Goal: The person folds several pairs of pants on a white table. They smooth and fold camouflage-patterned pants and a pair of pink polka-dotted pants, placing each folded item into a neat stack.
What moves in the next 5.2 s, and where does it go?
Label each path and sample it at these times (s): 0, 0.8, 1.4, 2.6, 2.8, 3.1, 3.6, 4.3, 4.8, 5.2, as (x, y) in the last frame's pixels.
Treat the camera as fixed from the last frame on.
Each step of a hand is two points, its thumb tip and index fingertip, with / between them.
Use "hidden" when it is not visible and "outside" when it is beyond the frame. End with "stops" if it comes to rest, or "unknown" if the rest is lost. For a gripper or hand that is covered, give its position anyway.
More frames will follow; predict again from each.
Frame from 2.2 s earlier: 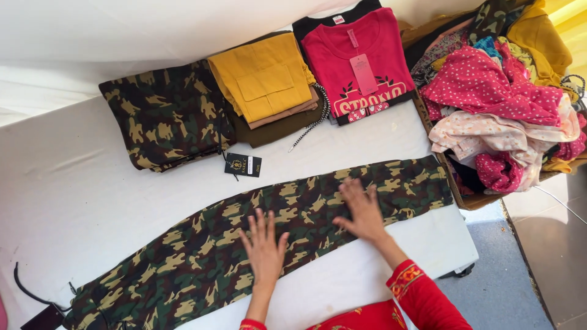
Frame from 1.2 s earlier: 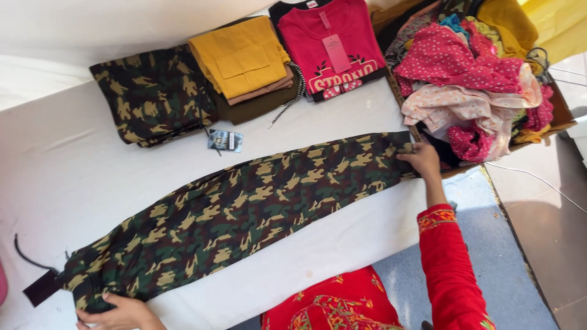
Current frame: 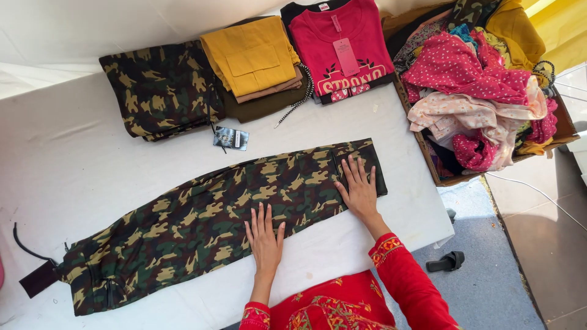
camouflage pants with black tag: (229, 215) (263, 204) (244, 212) (272, 202) (284, 200) (245, 213) (248, 209) (259, 204) (294, 199) (278, 205)
left hand: (283, 224)/(270, 208) (300, 226)/(286, 207) (304, 229)/(296, 213) (353, 220)/(339, 192) (355, 229)/(347, 205) (284, 198)/(295, 191) (274, 203)/(254, 185) (307, 215)/(295, 193) (283, 227)/(284, 213) (249, 210)/(249, 209)
right hand: (337, 182)/(345, 159) (406, 154)/(415, 158) (327, 185)/(335, 185) (381, 167)/(386, 169) (394, 164)/(404, 163) (306, 196)/(313, 188) (292, 210)/(292, 185) (326, 186)/(328, 183) (328, 190)/(336, 178) (255, 238)/(257, 224)

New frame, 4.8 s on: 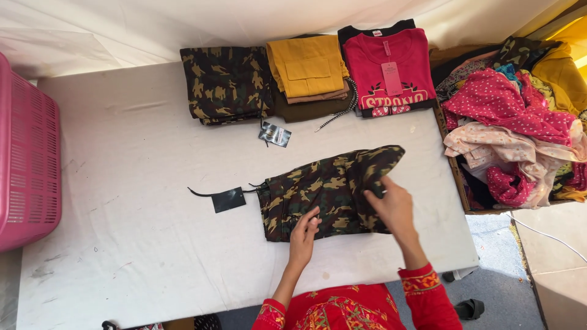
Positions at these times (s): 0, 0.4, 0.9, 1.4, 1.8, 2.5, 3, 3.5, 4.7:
camouflage pants with black tag: (330, 195) (311, 203) (303, 205) (304, 202) (304, 205) (296, 167) (302, 193) (299, 190) (219, 56)
left hand: (315, 220)/(317, 208) (285, 200)/(283, 200) (301, 205)/(285, 185) (295, 202)/(269, 185) (275, 207)/(262, 204) (301, 189)/(307, 162) (306, 228)/(303, 210) (288, 218)/(256, 211) (201, 78)/(182, 74)
right hand: (365, 192)/(374, 182) (287, 226)/(290, 213) (315, 203)/(321, 180) (315, 200)/(324, 178) (314, 225)/(323, 207) (327, 190)/(315, 189) (340, 207)/(350, 189) (327, 200)/(344, 186) (240, 67)/(254, 57)

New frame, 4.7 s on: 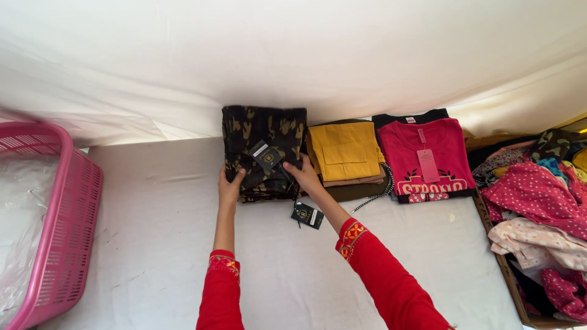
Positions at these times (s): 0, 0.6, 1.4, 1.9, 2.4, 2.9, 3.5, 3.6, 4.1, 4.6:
camouflage pants with black tag: (265, 149) (271, 170) stops
pink polka-dot pants: (537, 195) (537, 195) (537, 195) (537, 195) (537, 195) (537, 195) (519, 219) (514, 221) (509, 221) (509, 221)
pale peach patterned garment: (537, 244) (537, 244) (537, 244) (537, 244) (537, 244) (537, 244) (538, 276) (539, 279) (532, 278) (532, 278)
dark gray-green camouflage garment: (558, 144) (558, 144) (558, 144) (558, 144) (558, 144) (558, 144) (558, 144) (558, 144) (575, 151) (586, 163)
left hand: (246, 171)/(228, 164) (264, 179)/(247, 165) (263, 181)/(253, 164) outside/(327, 316) outside/(371, 320) (381, 318)/(371, 304) (383, 326)/(373, 312) (384, 327)/(373, 313) (369, 329)/(356, 317) outside/(366, 318)
right hand: (285, 163)/(298, 151) (286, 178)/(294, 156) (329, 252)/(342, 224) outside/(381, 317) outside (533, 297)/(530, 286) (555, 280)/(557, 255) (564, 254)/(565, 252) (546, 161)/(564, 158) (578, 188)/outside

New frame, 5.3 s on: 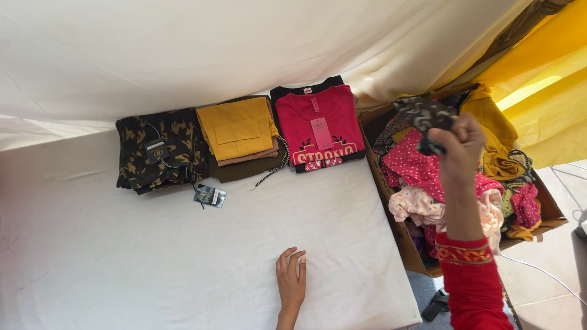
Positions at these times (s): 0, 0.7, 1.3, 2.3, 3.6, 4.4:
pink polka-dot pants: (415, 167) (411, 154) (519, 143) (325, 214) (268, 259) (236, 242)
pale peach patterned garment: (424, 207) (424, 207) (411, 230) (442, 237) (423, 232) (423, 232)
dark gray-green camouflage garment: (427, 119) (379, 126) stops
left hand: (303, 258)/(304, 254) (298, 268)/(298, 262) (285, 269)/(288, 263) (253, 235)/(254, 226) outside/(268, 319) (184, 288)/(181, 279)
right hand: (437, 132)/(464, 140) (419, 174)/(431, 165) (528, 166)/(546, 158) (456, 241)/(474, 237) (275, 267)/(281, 247) (307, 237)/(309, 232)

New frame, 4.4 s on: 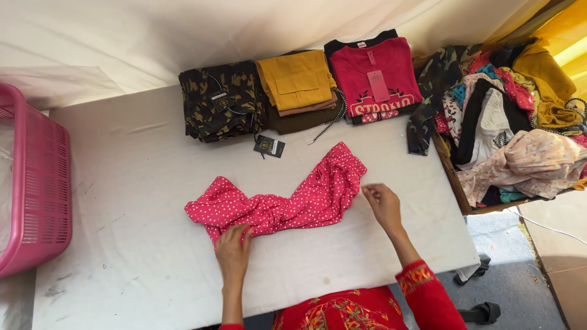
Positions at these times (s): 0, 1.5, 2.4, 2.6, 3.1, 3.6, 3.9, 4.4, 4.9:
pink polka-dot pants: (280, 206) (252, 177) (238, 176) (247, 117) (307, 186) (312, 190) (310, 193) (304, 197) (301, 196)
left hand: (250, 232)/(246, 225) (175, 194)/(176, 194) (137, 243)/(129, 232) (115, 201)/(112, 201) (190, 261)/(181, 256) (157, 296)/(155, 291) (156, 270)/(148, 267) (158, 252)/(156, 252) (231, 259)/(212, 242)
right hand: (364, 190)/(364, 186) (427, 183)/(433, 180) (351, 110)/(354, 103) (446, 26)/(452, 15) (425, 200)/(421, 194) (450, 205)/(445, 197) (424, 175)/(418, 171) (350, 165)/(348, 160) (349, 220)/(351, 199)

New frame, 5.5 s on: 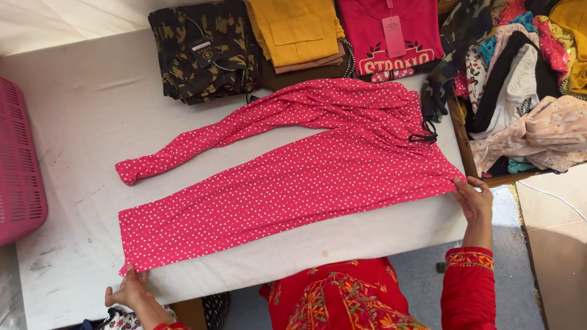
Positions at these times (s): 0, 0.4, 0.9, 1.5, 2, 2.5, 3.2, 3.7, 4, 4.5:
pink polka-dot pants: (303, 165) (306, 168) (302, 174) (303, 170) (300, 170) (304, 168) (305, 204) (301, 205) (303, 214) (295, 207)
left hand: (134, 266)/(111, 285) (132, 272)/(104, 291) (166, 237)/(151, 226) (136, 229)/(136, 229) (217, 212)/(196, 201) (178, 157)/(161, 143) (169, 237)/(153, 244) (140, 246)/(143, 239) (116, 285)/(103, 280) (216, 222)/(210, 214)
right hand: (455, 180)/(466, 177) (453, 185)/(475, 181) (378, 153)/(378, 136) (350, 126)/(354, 120) (293, 216)/(289, 192) (403, 97)/(398, 76) (440, 186)/(443, 177) (451, 188)/(454, 184) (457, 198)/(461, 196) (329, 167)/(321, 157)

